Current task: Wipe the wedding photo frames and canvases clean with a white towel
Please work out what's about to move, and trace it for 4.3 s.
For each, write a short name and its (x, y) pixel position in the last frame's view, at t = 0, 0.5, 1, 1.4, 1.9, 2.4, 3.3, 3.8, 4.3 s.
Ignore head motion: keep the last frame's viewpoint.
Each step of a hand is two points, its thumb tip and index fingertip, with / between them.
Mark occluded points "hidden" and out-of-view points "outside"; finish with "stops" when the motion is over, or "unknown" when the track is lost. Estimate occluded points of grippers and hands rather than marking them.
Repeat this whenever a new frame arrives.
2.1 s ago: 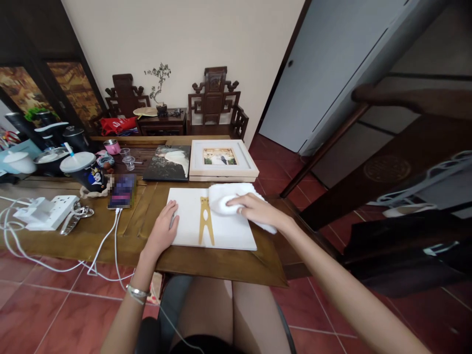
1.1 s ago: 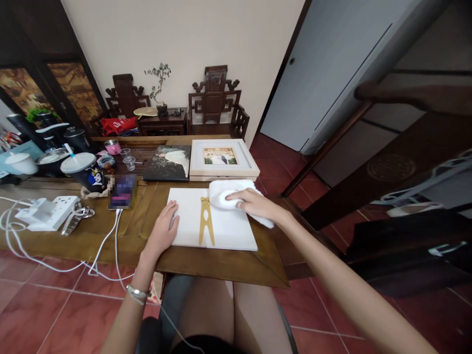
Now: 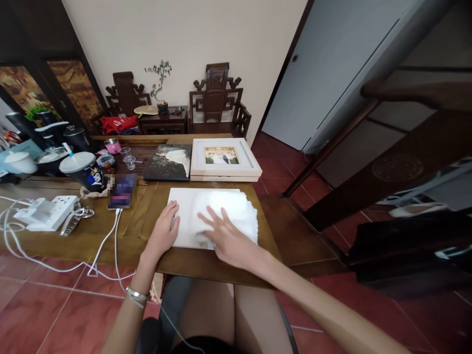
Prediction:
white towel: (224, 216) (219, 200) (213, 237) (206, 198) (217, 218) (194, 192) (243, 209) (246, 225) (236, 197)
right hand: (221, 242)/(200, 237) (217, 218)/(198, 212) (224, 272)/(200, 271) (195, 218)/(183, 211) (219, 239)/(199, 236) (183, 200)/(171, 203) (250, 221)/(229, 217) (263, 251)/(235, 252) (241, 204)/(222, 203)

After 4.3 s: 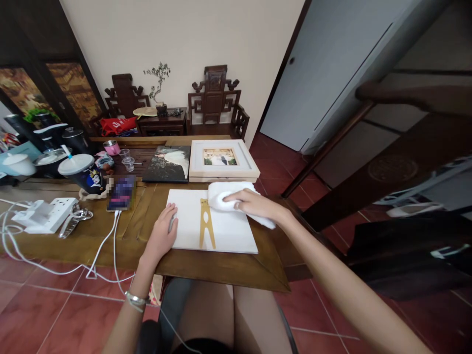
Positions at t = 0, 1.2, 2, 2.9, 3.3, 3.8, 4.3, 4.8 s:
white towel: (234, 199) (238, 205) (233, 195) (232, 194) (249, 243) (225, 203) (220, 224) (210, 232)
right hand: (239, 205)/(220, 204) (242, 227)/(221, 224) (236, 205)/(219, 204) (237, 200)/(220, 201) (273, 269)/(244, 276) (219, 223)/(200, 214) (222, 253)/(197, 248) (203, 269)/(188, 260)

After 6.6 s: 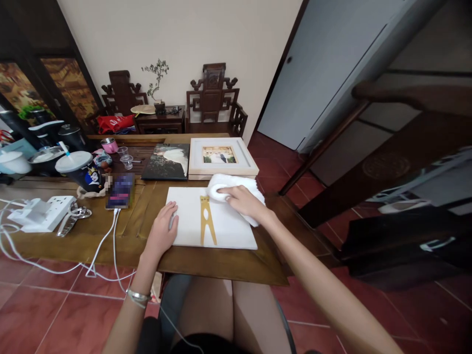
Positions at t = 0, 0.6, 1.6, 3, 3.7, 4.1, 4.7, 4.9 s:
white towel: (233, 191) (238, 203) (233, 194) (245, 221) (231, 190) (248, 236) (236, 194) (245, 222)
right hand: (230, 198)/(214, 194) (244, 218)/(224, 218) (238, 202)/(221, 202) (257, 242)/(235, 241) (234, 194)/(219, 193) (268, 260)/(242, 257) (236, 208)/(218, 206) (257, 249)/(233, 249)

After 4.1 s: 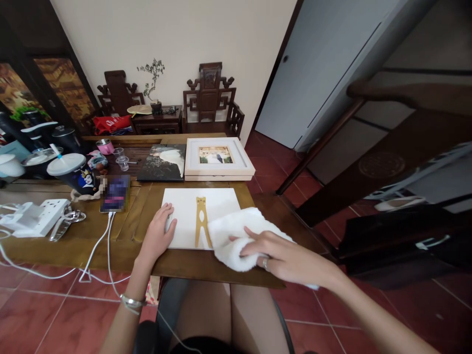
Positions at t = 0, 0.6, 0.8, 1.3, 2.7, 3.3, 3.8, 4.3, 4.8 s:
white towel: (244, 238) (232, 195) (241, 223) (233, 200) (227, 235) (210, 202) (210, 218) (192, 227) (195, 192)
left hand: (175, 220)/(177, 210) (175, 220)/(176, 211) (175, 220)/(176, 210) (175, 220)/(177, 211) (174, 219)/(176, 206) (173, 219)/(176, 207) (172, 219)/(177, 208) (156, 212)/(164, 199) (174, 219)/(176, 209)
right hand: (263, 263)/(238, 260) (232, 209)/(214, 207) (253, 251)/(229, 251) (238, 213)/(220, 212) (234, 270)/(206, 266) (201, 227)/(189, 220) (210, 245)/(190, 240) (190, 261)/(176, 259) (186, 200)/(173, 200)

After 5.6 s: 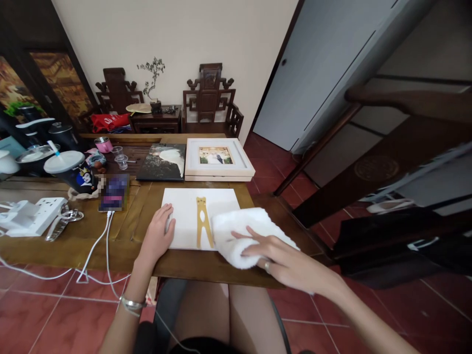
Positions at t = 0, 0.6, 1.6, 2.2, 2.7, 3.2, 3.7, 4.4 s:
white towel: (249, 237) (232, 196) (235, 205) (242, 218) (231, 197) (234, 204) (230, 200) (244, 241)
right hand: (265, 260)/(239, 261) (233, 206)/(216, 206) (237, 224)/(218, 221) (231, 237)/(224, 232) (220, 214)/(216, 208) (224, 220)/(217, 216) (220, 210)/(215, 206) (241, 270)/(230, 266)

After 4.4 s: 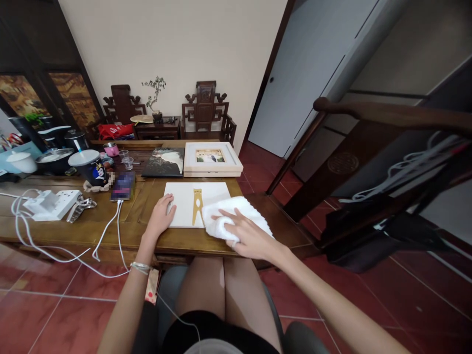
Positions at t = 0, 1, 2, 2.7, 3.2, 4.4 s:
white towel: (233, 218) (235, 220) (230, 206) (219, 219) (204, 194) (200, 205)
right hand: (231, 240)/(222, 239) (233, 239)/(224, 237) (224, 216)/(223, 217) (211, 242)/(202, 238) (189, 212)/(183, 204) (188, 222)/(185, 216)

